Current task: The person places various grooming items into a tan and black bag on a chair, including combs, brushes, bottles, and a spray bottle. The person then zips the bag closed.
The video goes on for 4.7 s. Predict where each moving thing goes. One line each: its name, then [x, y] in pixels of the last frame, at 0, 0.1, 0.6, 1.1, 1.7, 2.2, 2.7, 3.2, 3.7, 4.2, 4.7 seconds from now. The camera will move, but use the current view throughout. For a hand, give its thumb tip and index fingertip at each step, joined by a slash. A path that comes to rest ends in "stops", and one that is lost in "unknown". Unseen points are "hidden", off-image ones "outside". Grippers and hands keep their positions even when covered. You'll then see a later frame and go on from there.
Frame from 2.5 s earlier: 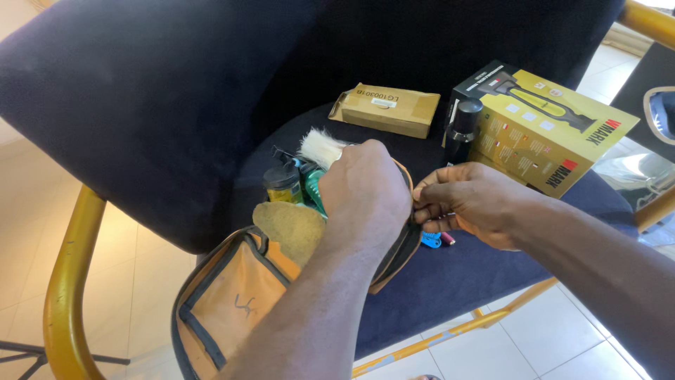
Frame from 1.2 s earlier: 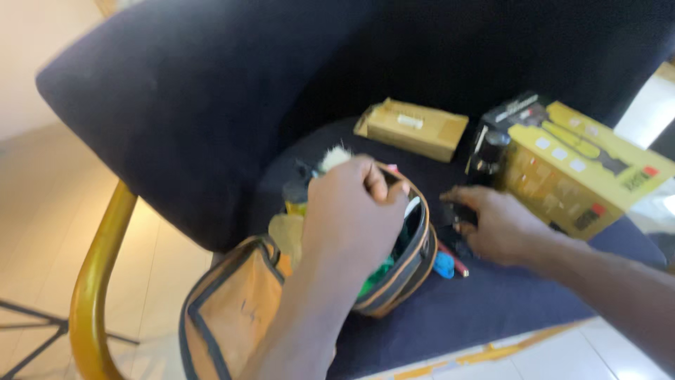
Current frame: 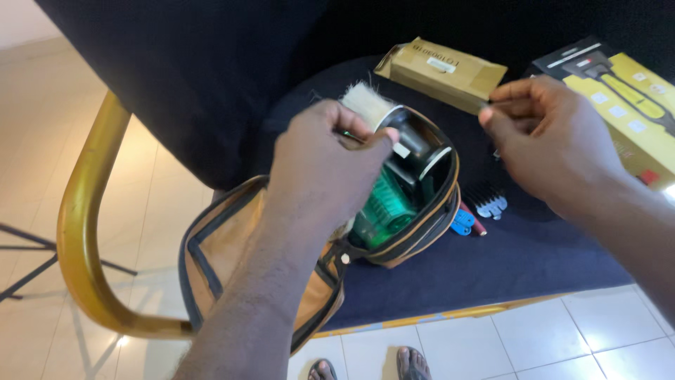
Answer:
tan and black zip bag: [353, 227] [353, 227] [353, 227] [320, 230] [359, 230] [350, 233] [350, 233] [336, 229] [341, 222] [355, 223] [356, 229]
small black clipper guard: [489, 103] [454, 95] [395, 129] hidden hidden hidden hidden hidden hidden hidden hidden
large black clipper guard: [488, 202] [488, 202] [488, 202] [486, 198] [484, 195] [489, 134] [411, 163] hidden hidden hidden [425, 186]
blue plastic clip: [462, 222] [462, 222] [462, 222] [462, 222] [462, 222] [462, 222] [462, 222] [462, 222] [462, 222] [462, 222] [504, 183]
left hand: [393, 136]/[367, 138] [407, 119]/[393, 153] [403, 164]/[394, 162] [426, 189]/[413, 187] [427, 166]/[402, 148] [383, 141]/[366, 134] [392, 155]/[393, 154] [420, 171]/[406, 152] [432, 174]/[417, 162] [440, 180]/[413, 160] [374, 131]/[354, 120]
right hand: [479, 117]/[487, 105] [461, 106]/[465, 98] [439, 146]/[459, 132] [443, 183]/[449, 207] [482, 211]/[506, 186] [495, 151]/[490, 148] [447, 162]/[474, 183] [447, 181]/[454, 202] [457, 196]/[451, 199] [476, 223]/[487, 214] [507, 161]/[522, 182]

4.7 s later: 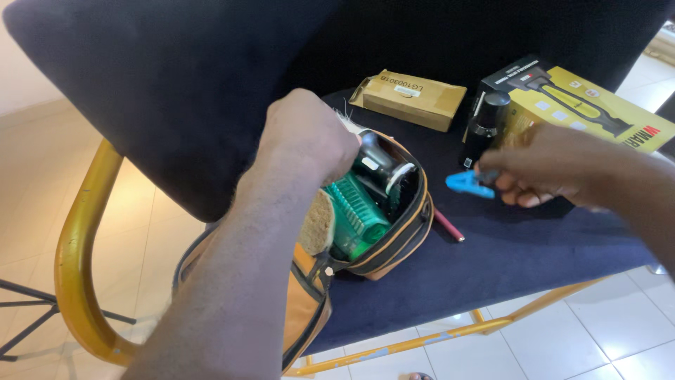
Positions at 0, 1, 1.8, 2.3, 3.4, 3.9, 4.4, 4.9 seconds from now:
blue plastic clip: [469, 185] hidden [381, 197] stops
dark red pencil: [448, 225] [448, 225] [375, 137] [352, 176] hidden hidden hidden hidden
pink tail comb: hidden hidden hidden hidden hidden hidden [403, 132] [427, 144]
left hand: [344, 147]/[327, 140] [361, 167]/[359, 160] [325, 144]/[320, 135] [346, 183]/[330, 163] [352, 188]/[328, 172] [360, 168]/[348, 162] [395, 157]/[390, 162] [428, 160]/[402, 164]
right hand: [471, 165]/[489, 183] [459, 221]/[459, 214] [401, 163]/[398, 158] [367, 200]/[365, 181] [378, 193]/[377, 192] [439, 180]/[437, 187] [414, 183]/[420, 191] [417, 166]/[427, 177]

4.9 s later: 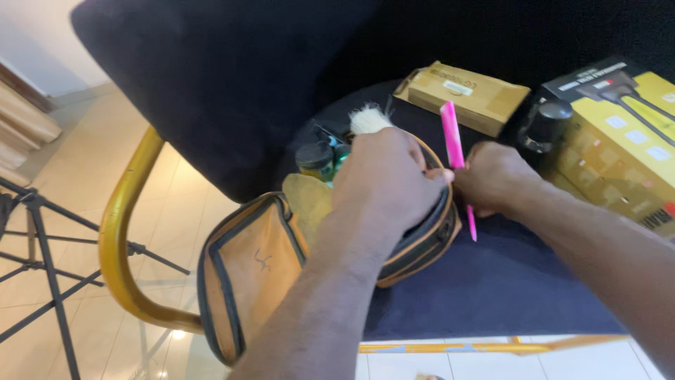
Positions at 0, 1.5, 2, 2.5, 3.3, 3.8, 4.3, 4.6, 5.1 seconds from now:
tan and black zip bag: [353, 232] [333, 247] [363, 232] [363, 231] [339, 249] stops
pink tail comb: [457, 158] [370, 210] stops
green and white toothbrush: hidden hidden [432, 258] [435, 259] [352, 175] [350, 216] stops
black spray bottle: [542, 131] [542, 131] [542, 131] [542, 131] hidden hidden [549, 144] [540, 144] [540, 145]
left hand: [448, 180]/[419, 180] [439, 219]/[406, 205] [419, 211]/[386, 204] [409, 212]/[382, 222] [329, 182]/[321, 188] [321, 183]/[317, 187] [328, 156]/[329, 165] [323, 161]/[332, 165] [317, 164]/[321, 168]
right hand: [452, 177]/[463, 190] [475, 193]/[466, 198] [463, 193]/[444, 200] [440, 232]/[449, 201] [387, 170]/[391, 155] [387, 184]/[389, 175] [517, 159]/[597, 86] [510, 158]/[564, 102] [540, 141]/[557, 103]

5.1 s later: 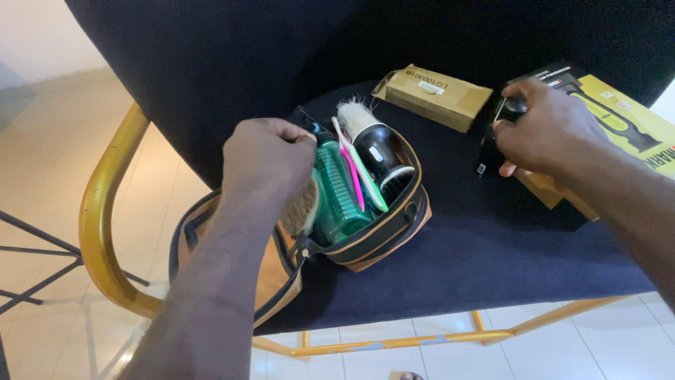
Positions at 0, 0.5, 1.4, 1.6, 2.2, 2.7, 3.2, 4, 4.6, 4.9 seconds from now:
tan and black zip bag: [327, 227] [327, 227] [312, 234] [312, 225] [318, 227] [358, 185] [356, 175] [432, 90] [353, 180] [340, 189]
black spray bottle: [500, 135] [502, 141] [352, 135] [361, 134] [362, 142] [362, 142] hidden hidden hidden hidden
left hand: [309, 143]/[312, 148] [279, 166]/[257, 164] [250, 197]/[204, 192] [243, 232]/[198, 212] [218, 236]/[189, 232] [222, 84]/[204, 106] [330, 128]/[288, 137] outside/[417, 48] [386, 120]/[356, 133] [395, 165]/[302, 108]
right hand: [501, 129]/[513, 98] [506, 119]/[512, 118] [364, 170]/[391, 145] [352, 179]/[391, 138] [402, 148]/[394, 173] [424, 158]/[418, 172] [406, 115]/[385, 158] outside/[448, 34] [396, 138]/[370, 147] [388, 152]/[359, 180]

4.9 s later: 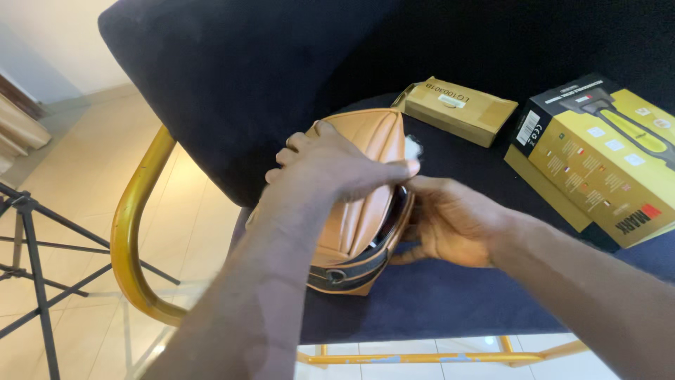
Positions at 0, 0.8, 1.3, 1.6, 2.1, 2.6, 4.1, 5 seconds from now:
tan and black zip bag: [348, 206] [339, 209] [341, 206] [340, 211] [334, 209] [337, 210] [344, 211] [338, 213]
left hand: [403, 183]/[312, 125] [393, 214]/[322, 133] [388, 211]/[323, 133] [389, 208]/[323, 132] [383, 231]/[331, 137] [380, 251]/[353, 146] [418, 252]/[420, 162] [396, 261]/[395, 159]
right hand: [394, 172]/[368, 197] [400, 189]/[395, 205] [398, 193]/[394, 201] [396, 194]/[394, 202] [415, 176]/[423, 180] [426, 193]/[433, 215] [386, 157]/[380, 153] [451, 201]/[442, 197]

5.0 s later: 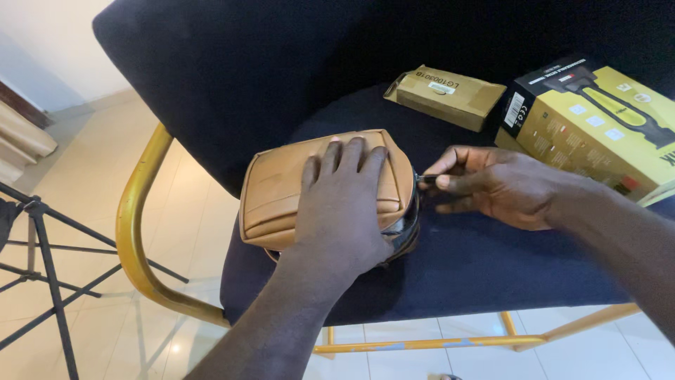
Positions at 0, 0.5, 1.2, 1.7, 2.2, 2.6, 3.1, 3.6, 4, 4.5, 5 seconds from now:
tan and black zip bag: [329, 201] [334, 203] [326, 208] [326, 195] [335, 201] [334, 204] [334, 197] [340, 191] [337, 186] [345, 179] [355, 185]
left hand: [386, 245]/[382, 145] [381, 260]/[387, 162] [349, 260]/[359, 158] [391, 218]/[350, 140] [387, 218]/[354, 159] [381, 209]/[336, 131] [272, 143]/[282, 160] [264, 189]/[274, 182] [280, 244]/[275, 236] [386, 242]/[372, 248] [420, 221]/[402, 222]
right hand: [440, 184]/[431, 181] [450, 169]/[444, 169] [439, 216]/[431, 217] [441, 185]/[435, 187] [430, 202]/[428, 203] [385, 246]/[383, 237] [391, 214]/[427, 217] [364, 172]/[385, 196] [367, 167]/[366, 195] [381, 182]/[359, 220] [424, 164]/[402, 213]

